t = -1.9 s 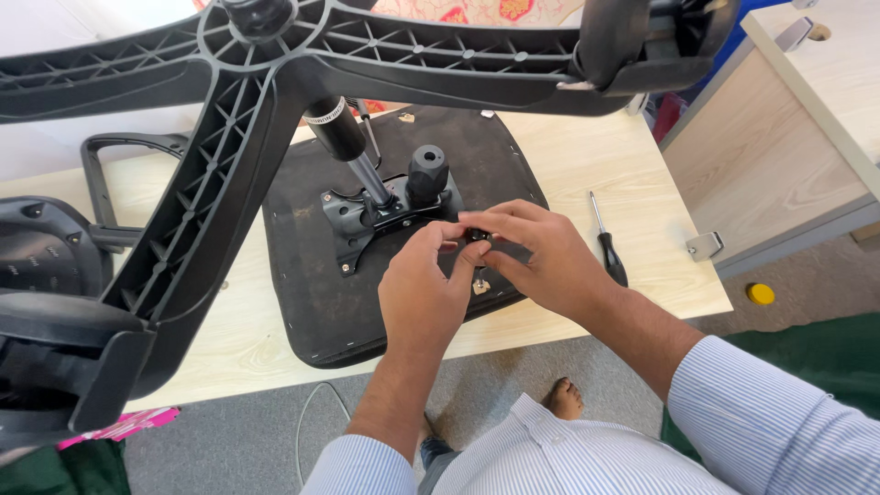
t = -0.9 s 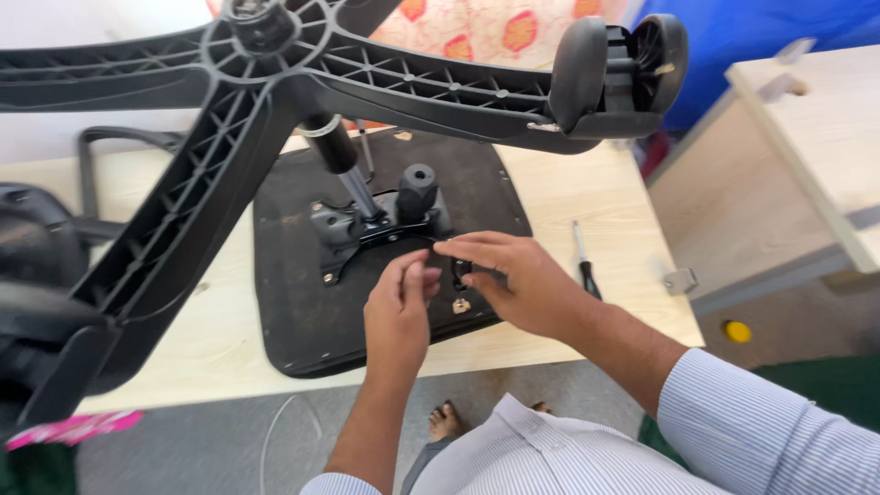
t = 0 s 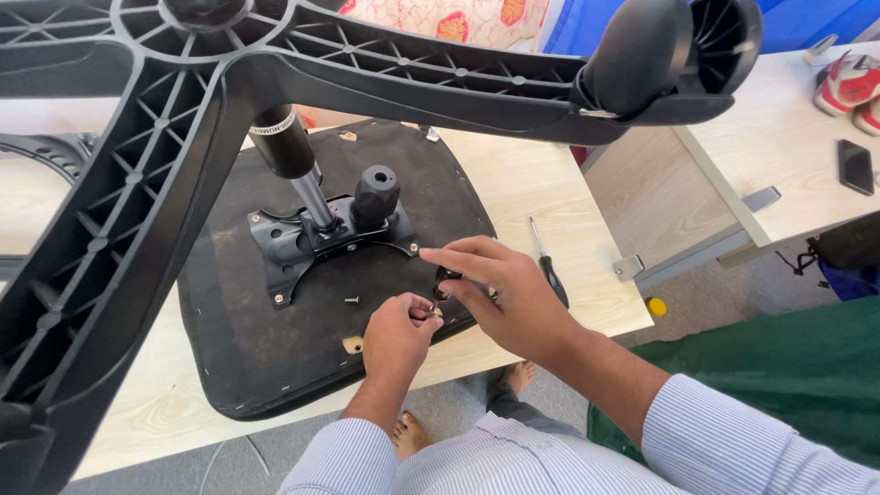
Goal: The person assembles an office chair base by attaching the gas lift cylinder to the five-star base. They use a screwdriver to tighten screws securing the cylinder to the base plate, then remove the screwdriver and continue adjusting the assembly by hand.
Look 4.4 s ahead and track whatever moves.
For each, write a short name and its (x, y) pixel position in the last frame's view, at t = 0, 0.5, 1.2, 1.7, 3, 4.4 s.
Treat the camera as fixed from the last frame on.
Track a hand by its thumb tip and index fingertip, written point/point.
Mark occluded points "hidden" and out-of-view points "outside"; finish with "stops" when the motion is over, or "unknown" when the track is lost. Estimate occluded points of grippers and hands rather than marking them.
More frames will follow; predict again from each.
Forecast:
right hand: (445, 293)/(422, 254) (455, 286)/(434, 248) (444, 287)/(420, 256) (449, 300)/(426, 266) (457, 294)/(434, 261) (466, 287)/(444, 252)

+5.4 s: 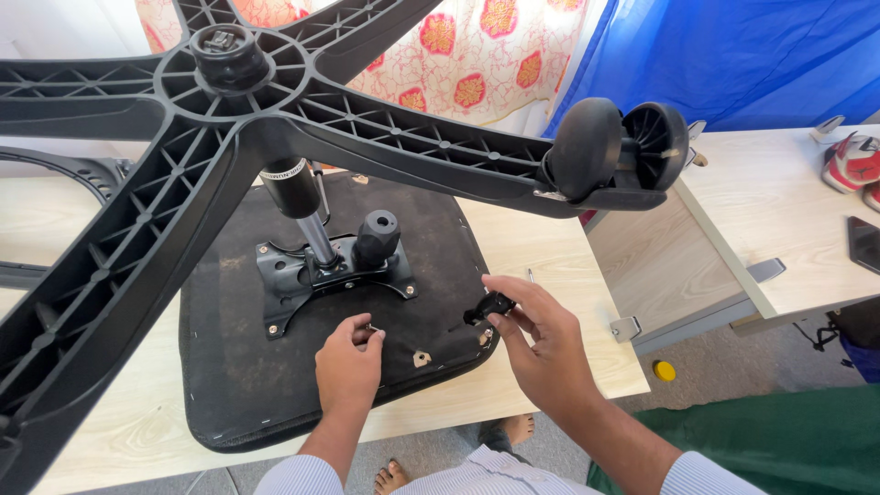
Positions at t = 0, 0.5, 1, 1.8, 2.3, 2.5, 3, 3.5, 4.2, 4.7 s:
stubby black screwdriver: (488, 307) (522, 306) (542, 317) (528, 318) (527, 321) (527, 323) (520, 327) hidden hidden hidden
left hand: (377, 333)/(366, 319) (421, 343)/(412, 325) (472, 352)/(459, 330) (477, 354)/(473, 337) (476, 347)/(470, 339) (474, 345)/(469, 342) (471, 348)/(466, 348) (468, 353)/(460, 352) stops
right hand: (492, 318)/(483, 280) (526, 316)/(518, 287) (549, 328)/(542, 297) (532, 329)/(527, 300) (529, 335)/(525, 303) (531, 335)/(526, 304) (525, 340)/(517, 310) (501, 338)/(496, 312) (514, 333)/(502, 297) (506, 337)/(498, 302)

